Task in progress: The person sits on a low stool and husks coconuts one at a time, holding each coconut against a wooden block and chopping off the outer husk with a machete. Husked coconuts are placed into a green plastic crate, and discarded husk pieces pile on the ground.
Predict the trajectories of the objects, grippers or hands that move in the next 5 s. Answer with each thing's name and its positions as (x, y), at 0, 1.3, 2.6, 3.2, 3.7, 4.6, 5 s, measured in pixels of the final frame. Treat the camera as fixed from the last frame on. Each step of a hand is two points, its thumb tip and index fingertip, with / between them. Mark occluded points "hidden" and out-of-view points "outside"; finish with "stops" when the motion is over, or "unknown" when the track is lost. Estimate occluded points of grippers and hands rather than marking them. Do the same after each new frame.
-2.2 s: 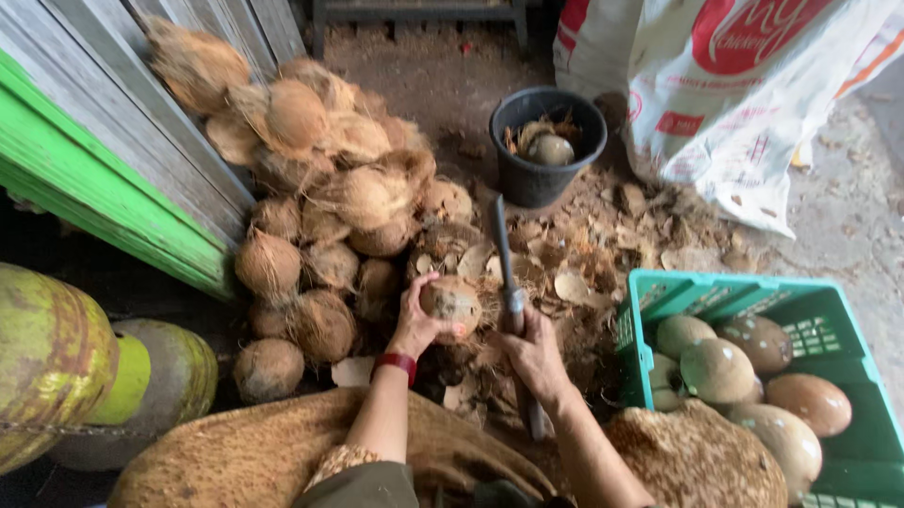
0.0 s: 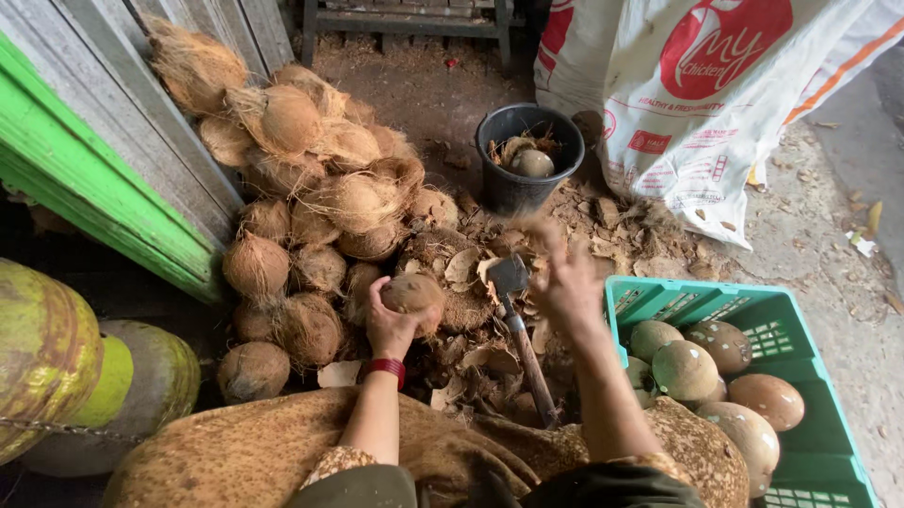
machete with wooden handle: (517, 327) (494, 327) (479, 330) (492, 326) (477, 325) (483, 312) (490, 334)
small round coconut: (412, 301) (429, 300) stops
left hand: (439, 302)/(386, 270) (441, 335)/(421, 267) (442, 331)/(428, 269) (452, 330)/(428, 266) (446, 327)/(424, 266) (443, 329)/(423, 265) (455, 326)/(422, 265)
right hand: (533, 279)/(541, 258) (465, 350)/(472, 353) (470, 355)/(476, 355) (465, 354)/(474, 351) (467, 349)/(468, 349) (469, 347)/(479, 345) (472, 354)/(480, 350)

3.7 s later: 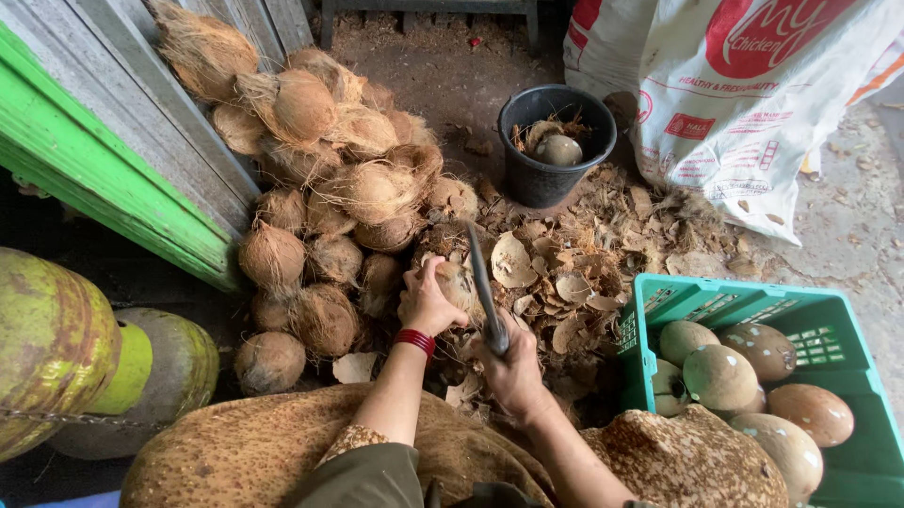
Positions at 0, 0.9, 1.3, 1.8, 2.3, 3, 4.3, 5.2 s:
machete with wooden handle: (494, 325) (501, 311) (508, 333) (494, 338) (505, 340) (512, 317) (503, 324) (498, 323)
right hand: (483, 349)/(484, 349) (485, 346)/(496, 345) (489, 353)/(497, 348) (486, 351)/(485, 349) (491, 359)/(495, 357) (494, 343)/(502, 344) (482, 343)/(483, 337) (486, 353)/(494, 351)

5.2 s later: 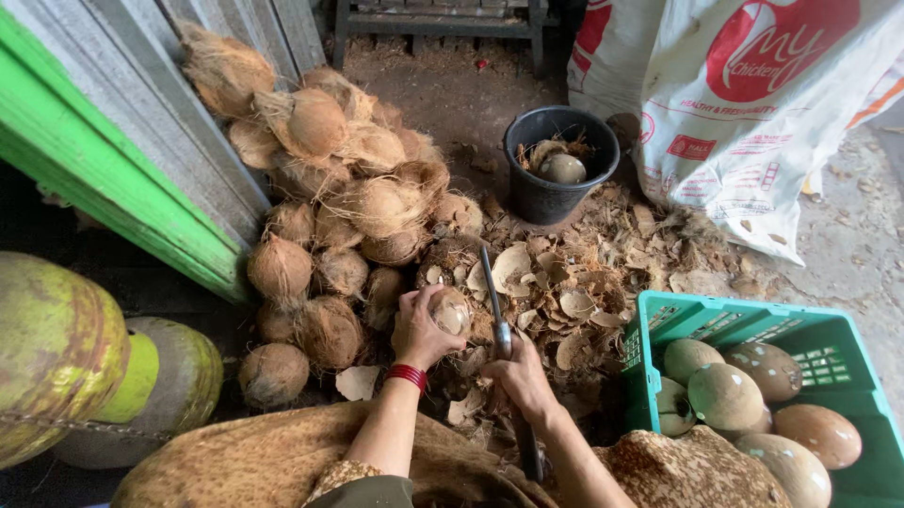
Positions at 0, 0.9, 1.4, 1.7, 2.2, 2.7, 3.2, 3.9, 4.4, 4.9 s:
machete with wooden handle: (503, 339) (503, 352) (528, 346) (507, 353) (537, 324) (517, 326) (503, 366) (497, 361) (499, 364) (535, 328)
left hand: (465, 338)/(443, 285) (472, 344)/(447, 278) (474, 344)/(469, 280) (474, 345)/(469, 284) (475, 345)/(470, 283) (472, 342)/(459, 287) (464, 347)/(449, 287) (471, 343)/(458, 284) (474, 339)/(453, 282) (470, 337)/(448, 283)
right hand: (491, 369)/(499, 367) (491, 379)/(499, 374) (509, 359)/(515, 358) (494, 370)/(501, 369) (504, 358)/(513, 360) (500, 359)/(512, 356) (486, 391)/(493, 393) (479, 382)/(487, 382) (485, 379)/(496, 380) (499, 348)/(508, 364)

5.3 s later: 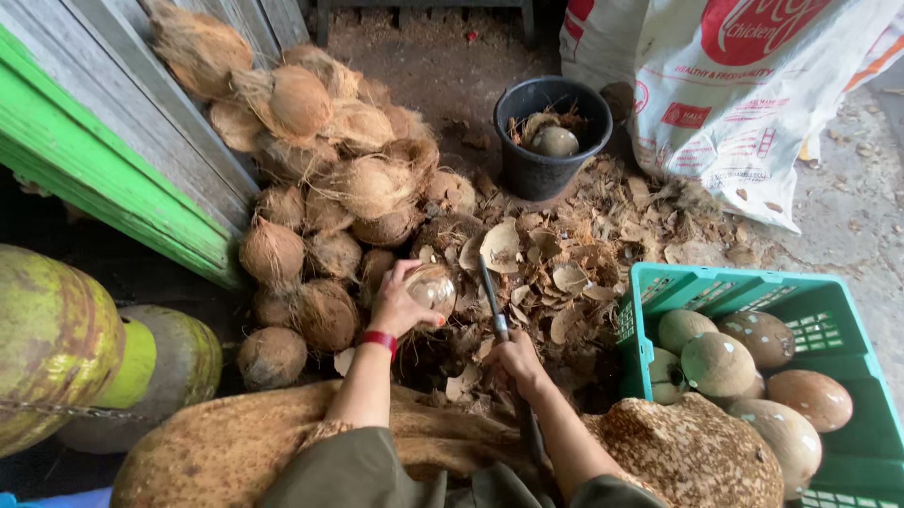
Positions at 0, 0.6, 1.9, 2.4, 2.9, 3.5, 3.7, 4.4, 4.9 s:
machete with wooden handle: (501, 330) (497, 303) (506, 329) (486, 301) (502, 335) (491, 331) (511, 327) (511, 309) (496, 336)
small round coconut: (428, 291) (449, 279) (436, 290) (447, 288) (429, 287) (449, 289) (433, 287) (457, 282) (431, 295)
left hand: (450, 319)/(422, 260) (471, 315)/(446, 251) (459, 304)/(409, 273) (467, 324)/(435, 262) (454, 315)/(416, 264) (461, 319)/(444, 263) (452, 312)/(424, 262) (454, 310)/(460, 257) (455, 315)/(413, 271)
right hand: (489, 355)/(498, 353) (486, 333)/(488, 329) (492, 358)/(501, 352) (480, 338)/(485, 332) (493, 359)/(500, 354) (490, 344)/(489, 345) (498, 347)/(500, 349) (489, 328)/(495, 326) (483, 362)/(490, 361)

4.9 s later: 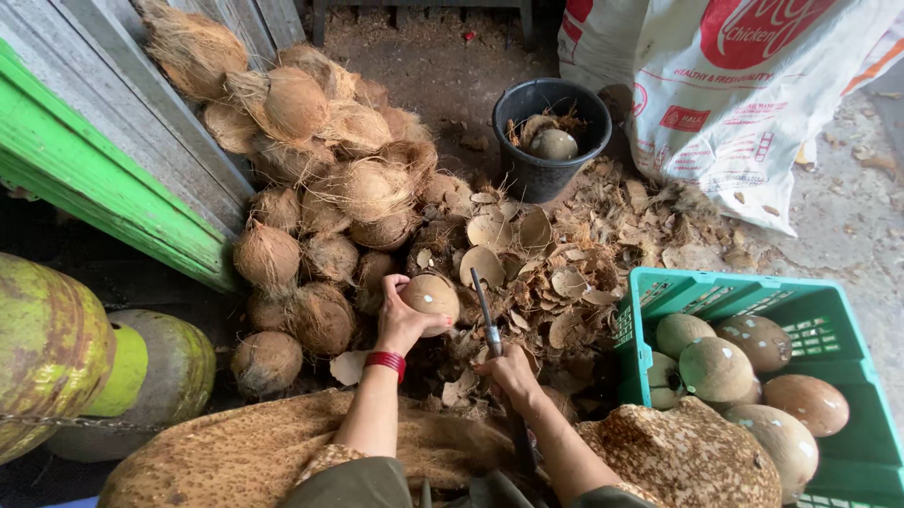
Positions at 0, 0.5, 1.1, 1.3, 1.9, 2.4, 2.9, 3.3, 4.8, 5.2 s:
machete with wooden handle: (494, 341) (493, 317) (490, 317) (513, 335) (498, 329) (538, 319) (515, 330) (514, 330) (496, 339) (510, 342)
small round coconut: (429, 301) (454, 293) (454, 296) (471, 284) (387, 249) (420, 258) (662, 328) stops
left hand: (453, 320)/(411, 276) (473, 324)/(445, 267) (470, 325)/(452, 269) (479, 316)/(473, 260) (337, 257)/(379, 227) (386, 251)/(415, 244) (604, 476)/(611, 410) outside (363, 229)/(356, 221) (300, 248)/(228, 229)
right hand: (481, 368)/(489, 367) (482, 346)/(487, 344) (482, 346)/(483, 336) (490, 358)/(494, 353) (482, 365)/(491, 357) (524, 334)/(526, 333) (513, 349)/(515, 347) (507, 352)/(509, 354) (489, 372)/(498, 365) (502, 377)/(511, 363)

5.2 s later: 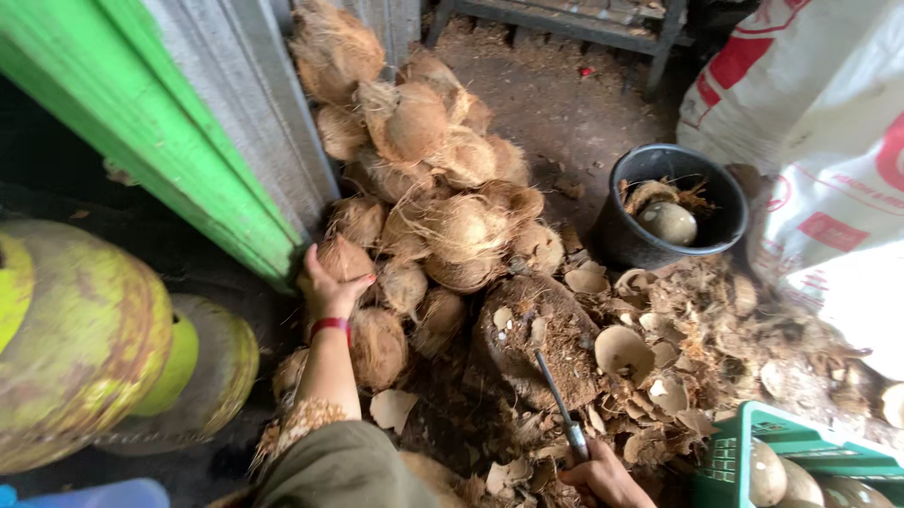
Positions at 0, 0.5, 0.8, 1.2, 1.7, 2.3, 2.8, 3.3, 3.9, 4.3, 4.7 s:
machete with wooden handle: (575, 435) (578, 421) (642, 433) (591, 429) (580, 445) (579, 440) (607, 421) (582, 436) (610, 426) (579, 444) (627, 436)
brown fibrous coconut: (342, 264) (414, 314) (520, 374) (513, 377) (526, 374) (535, 354) (522, 377) (521, 376) (537, 373) (532, 373) (529, 376)
left hand: (376, 274)/(308, 236) (427, 311)/(372, 288) (532, 420)/(538, 339) (540, 417)/(529, 329) (526, 410)/(550, 333) (547, 387)/(548, 321) (536, 400)/(519, 320) (532, 412)/(522, 332) (533, 412)/(529, 335) (523, 414)/(540, 340) (544, 406)/(524, 334)
right hand: (558, 474)/(571, 460) (561, 449)/(570, 444) (609, 469)/(621, 472) (564, 451)/(574, 454) (555, 468)/(566, 471) (559, 462)/(563, 459) (583, 456)/(592, 459) (563, 465)/(577, 465) (586, 450)/(594, 451) (546, 463)/(551, 456) (592, 454)/(602, 456)

